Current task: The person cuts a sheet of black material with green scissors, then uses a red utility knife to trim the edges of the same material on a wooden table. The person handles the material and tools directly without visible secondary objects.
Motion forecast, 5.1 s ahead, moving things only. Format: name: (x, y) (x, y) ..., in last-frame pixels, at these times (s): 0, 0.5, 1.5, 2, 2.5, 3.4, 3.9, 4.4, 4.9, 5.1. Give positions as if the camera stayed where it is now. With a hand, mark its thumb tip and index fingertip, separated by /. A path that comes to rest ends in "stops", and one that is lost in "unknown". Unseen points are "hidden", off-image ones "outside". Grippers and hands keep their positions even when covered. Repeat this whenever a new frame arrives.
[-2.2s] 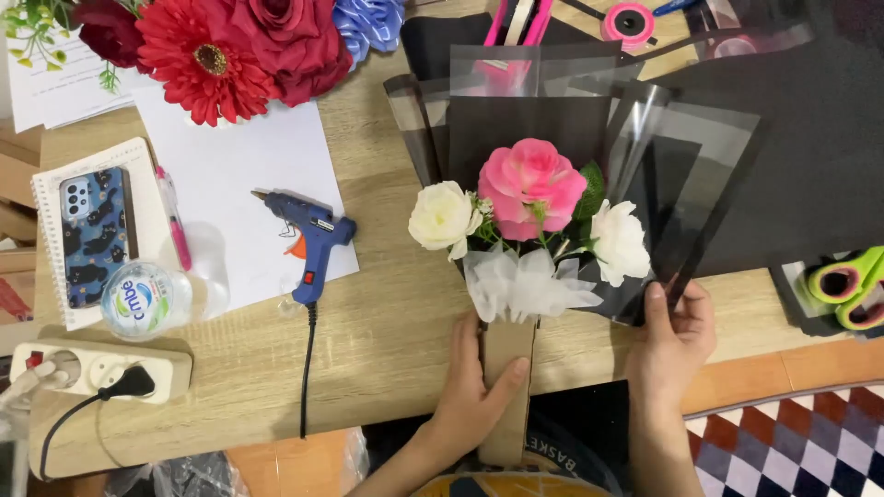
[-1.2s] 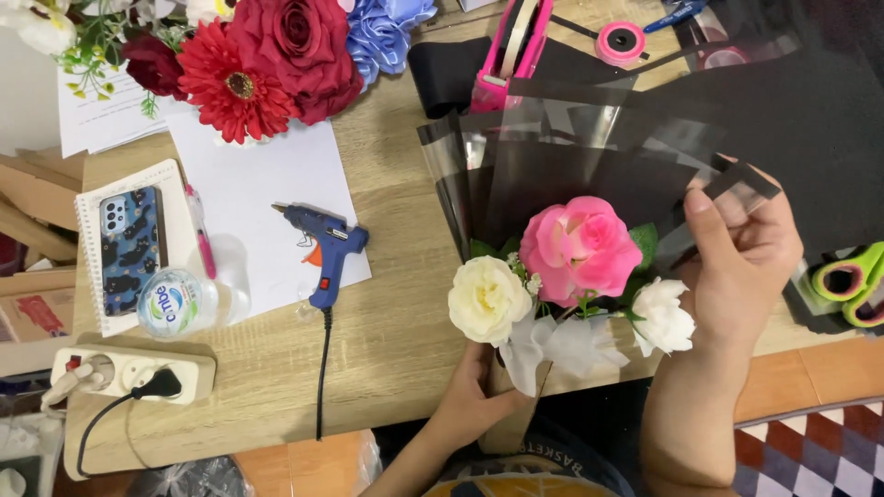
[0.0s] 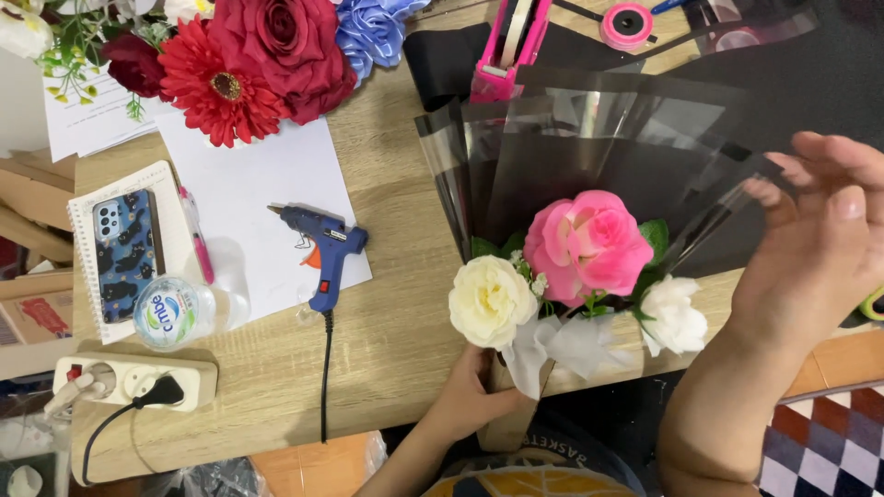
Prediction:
flower bouquet with cardboard stem: (569, 301) (490, 220) (429, 203) (413, 202) stops
folded glossy black wrapping sheet: hidden (606, 232) (594, 224) (590, 247) (593, 261) (586, 261) (601, 272) (594, 277) (586, 278) (581, 271)
large matte black sheet: (787, 104) (787, 104) (787, 104) (787, 104) (787, 104) (787, 104) (718, 97) (744, 123) (698, 139) (698, 139)
red utility knife: hidden hidden hidden hidden hidden hidden (735, 187) (761, 225) outside (843, 267)
left hand: (530, 392)/(507, 316) (473, 311)/(442, 263) (450, 252)/(375, 194) (560, 294)/(512, 241) (579, 309)/(529, 216) (543, 282)/(542, 254) (563, 272)/(543, 208) (554, 282)/(533, 215) (545, 287)/(524, 219) (546, 283)/(523, 224)
right hand: (841, 192)/(828, 151) (653, 284)/(659, 268) (553, 333)/(554, 297) (554, 355)/(550, 325) (710, 285)/(733, 257) (842, 253)/outside (794, 187)/(758, 154) (758, 214)/(777, 230) outside/(870, 359) outside/(873, 334)

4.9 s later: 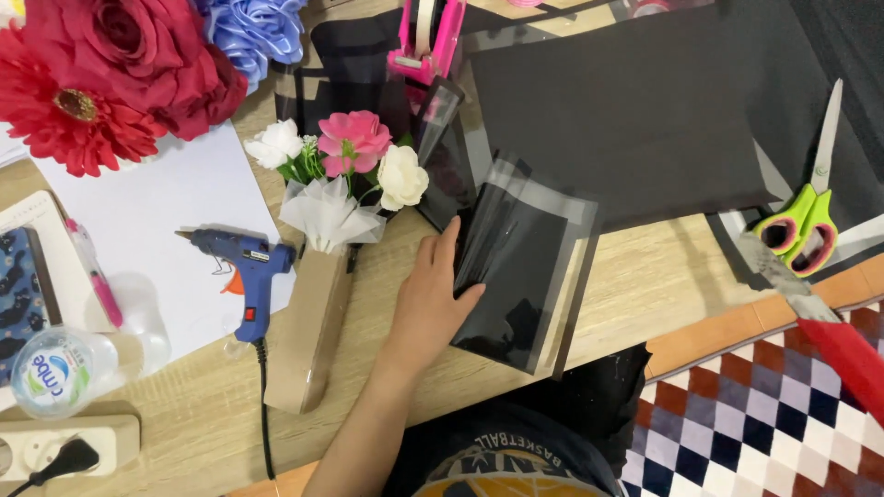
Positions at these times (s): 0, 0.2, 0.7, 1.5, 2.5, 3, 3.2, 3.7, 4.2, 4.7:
folded glossy black wrapping sheet: (522, 269) (517, 262) (525, 249) (594, 176) (596, 207) (505, 262) (509, 256) (505, 265) (503, 270) (501, 251)
red utility knife: (829, 335) (763, 229) (659, 190) stops
green scissors: (812, 200) (812, 200) (812, 200) (812, 200) (812, 200) (812, 200) (812, 200) (815, 195) (728, 324) (611, 379)
left hand: (481, 284)/(453, 215) (483, 279)/(455, 220) (470, 274)/(473, 216) (480, 261)/(448, 209) (507, 310)/(493, 324) (539, 326)/(556, 283) (546, 371)/(544, 278) (510, 387)/(524, 317) (524, 395)/(542, 300) (544, 324)/(535, 289)
right hand: (805, 319)/(789, 316) (810, 293)/(790, 294) (655, 257)/(672, 233) (683, 190)/(680, 174) (679, 196)/(694, 158) (552, 183)/(556, 132) (808, 179)/(813, 159) (790, 226)/(810, 231) (710, 399)/(674, 322) (619, 428)/(585, 397)

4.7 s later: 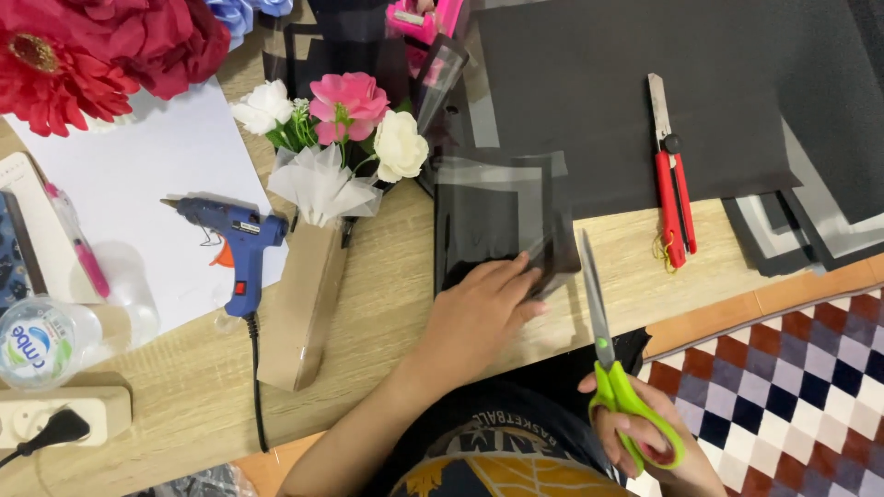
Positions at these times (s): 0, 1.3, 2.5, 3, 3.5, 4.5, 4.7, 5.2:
folded glossy black wrapping sheet: (500, 232) (529, 216) (531, 213) (534, 213) (532, 215) (531, 218) (533, 221) (536, 238)
green scissors: (609, 366) (628, 356) (624, 354) (625, 356) (626, 358) (626, 359) (627, 362) (617, 358)
left hand: (542, 310)/(534, 272) (589, 310)/(585, 244) (591, 310)/(582, 243) (592, 309)/(584, 243) (592, 309)/(583, 243) (590, 310)/(594, 260) (588, 308)/(591, 269) (589, 330)/(592, 292)
right hand: (614, 416)/(581, 383) (631, 403)/(604, 375) (623, 401)/(605, 373) (620, 402)/(605, 378) (622, 404)/(609, 381) (621, 404)/(608, 382) (621, 406)/(609, 381) (612, 402)/(595, 382)

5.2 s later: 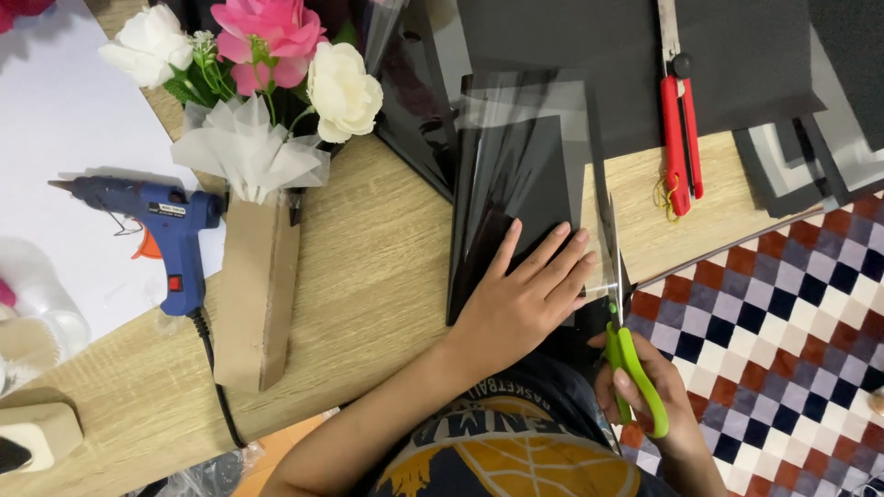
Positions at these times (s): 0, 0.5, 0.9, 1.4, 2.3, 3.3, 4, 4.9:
green scissors: (617, 326) (614, 315) (611, 314) (612, 314) (612, 314) (611, 313) (608, 298) (614, 302)
right hand: (612, 371)/(592, 346) (608, 359)/(589, 333) (604, 356)/(587, 329) (606, 357)/(588, 329) (602, 358)/(588, 331) (598, 356)/(589, 336) (599, 340)/(587, 324) (599, 342)/(593, 326)

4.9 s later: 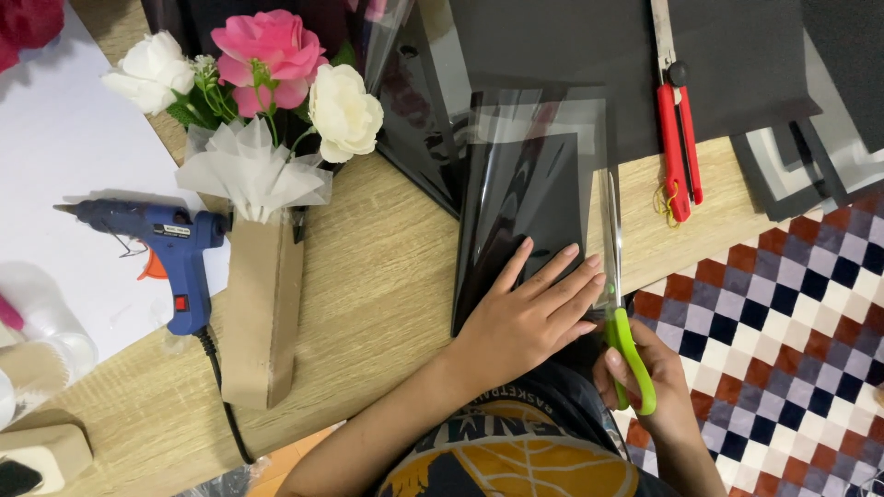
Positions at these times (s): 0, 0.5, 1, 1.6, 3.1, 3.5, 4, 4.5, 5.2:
folded glossy black wrapping sheet: (533, 211) (533, 211) (538, 215) (531, 227) (536, 231) (539, 231) (542, 232) (532, 248) (532, 248)
left hand: (596, 324)/(601, 281) (597, 323)/(602, 282) (595, 324)/(602, 286) (586, 339)/(599, 297) (590, 346)/(604, 302) (592, 346)/(607, 302) (593, 351)/(610, 307) (584, 364)/(599, 323) (585, 366)/(596, 324)
right hand: (604, 350)/(597, 334) (604, 351)/(597, 337) (608, 348)/(594, 329) (600, 346)/(587, 326) (597, 337)/(586, 319) (595, 337)/(586, 320) (601, 339)/(589, 318) (589, 342)/(579, 323) (587, 342)/(578, 323)

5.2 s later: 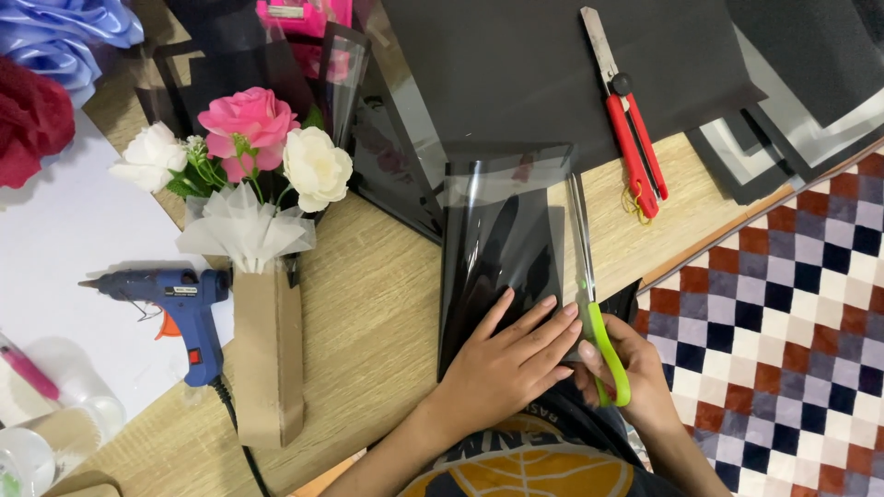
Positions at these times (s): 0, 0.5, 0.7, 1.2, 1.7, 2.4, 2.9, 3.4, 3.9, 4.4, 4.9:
folded glossy black wrapping sheet: (508, 262) (512, 269) (512, 270) (513, 280) (519, 300) (518, 302) (513, 300) (515, 302) (520, 301) (520, 297) (517, 288)
green scissors: (593, 304) (592, 306) (593, 306) (613, 302) (623, 322) (617, 318) (615, 314) (611, 310) (608, 309) (606, 307) (603, 297)
left hand: (574, 369)/(577, 326) (572, 378)/(577, 338) (573, 379)/(578, 340) (601, 476)/(624, 371) (589, 206)/(562, 170) (589, 224)/(554, 177) (588, 218)/(555, 172) (585, 219)/(552, 173) (582, 218)/(549, 170) (578, 217)/(547, 170) (567, 180)/(549, 179)
right hand: (578, 345)/(570, 328) (577, 348)/(570, 329) (577, 348)/(569, 330) (599, 351)/(590, 314) (630, 382)/(602, 346) (628, 376)/(593, 334) (619, 372)/(591, 329) (613, 371)/(590, 332) (609, 368)/(589, 331) (604, 367)/(584, 328) (597, 352)/(579, 320)

